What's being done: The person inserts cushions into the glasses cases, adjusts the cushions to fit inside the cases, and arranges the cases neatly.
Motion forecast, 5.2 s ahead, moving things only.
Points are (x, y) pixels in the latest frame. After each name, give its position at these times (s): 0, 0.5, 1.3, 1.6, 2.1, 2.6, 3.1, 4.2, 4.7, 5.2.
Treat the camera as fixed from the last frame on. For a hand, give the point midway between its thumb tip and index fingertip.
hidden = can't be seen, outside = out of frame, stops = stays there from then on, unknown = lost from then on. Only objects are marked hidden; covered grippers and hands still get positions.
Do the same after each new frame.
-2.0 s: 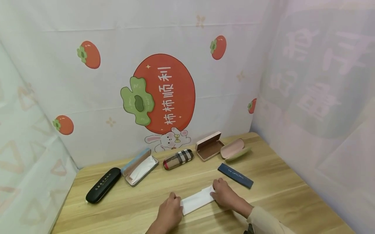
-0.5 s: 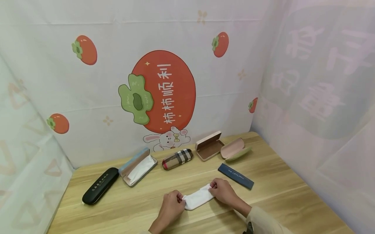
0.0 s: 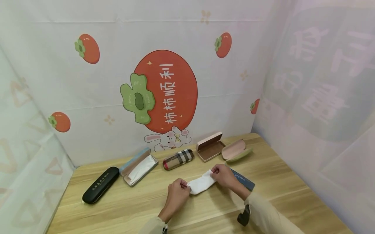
white folded cloth cushion: (201, 184) (202, 164) (208, 151) (210, 150) (212, 151) (213, 150) (214, 152) (214, 152) (214, 152) hidden
left hand: (189, 189) (190, 172) (198, 160) (199, 159) (202, 158) (204, 159) (199, 153) (204, 156) (206, 158) (199, 157)
right hand: (212, 176) (211, 155) (221, 142) (224, 141) (224, 141) (223, 144) (227, 134) (221, 139) (224, 142) (223, 142)

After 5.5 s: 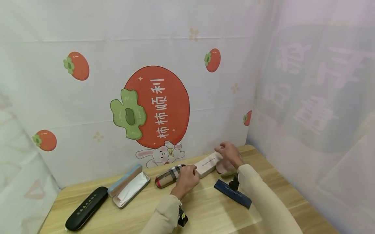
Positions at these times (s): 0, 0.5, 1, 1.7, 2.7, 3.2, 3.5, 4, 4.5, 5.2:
dark blue folded cloth cushion: (233, 194) (233, 194) (233, 194) (233, 194) (235, 195) (234, 197) (233, 196) (232, 181) (228, 163) (231, 164)
left hand: (197, 172) (203, 180) (212, 186) (217, 189) (218, 189) (216, 192) (217, 192) (218, 182) (217, 170) (222, 173)
right hand: (218, 148) (222, 157) (239, 184) (248, 200) (248, 204) (247, 202) (247, 200) (245, 176) (238, 154) (241, 158)

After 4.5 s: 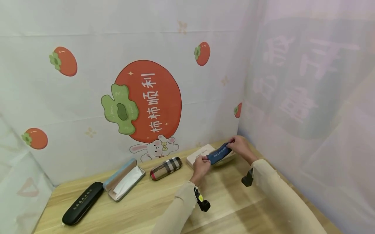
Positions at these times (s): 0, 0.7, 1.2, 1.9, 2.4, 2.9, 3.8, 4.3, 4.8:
olive green glasses case: (225, 159) (225, 159) (222, 154) (224, 154) (224, 154) (225, 156) (229, 163) stops
left hand: (209, 162) (215, 164) (214, 164) (218, 157) (217, 158) unknown
right hand: (229, 146) (233, 149) (234, 146) (227, 152) (228, 155) (230, 157) (235, 166) (231, 166) (203, 167)

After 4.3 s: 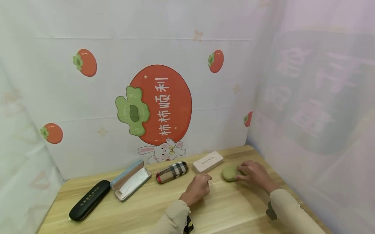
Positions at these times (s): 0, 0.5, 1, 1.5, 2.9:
left hand: (209, 181) (176, 179) (132, 181) (121, 180) (128, 192)
right hand: (238, 175) (210, 173) (174, 176) (139, 177) (134, 185)

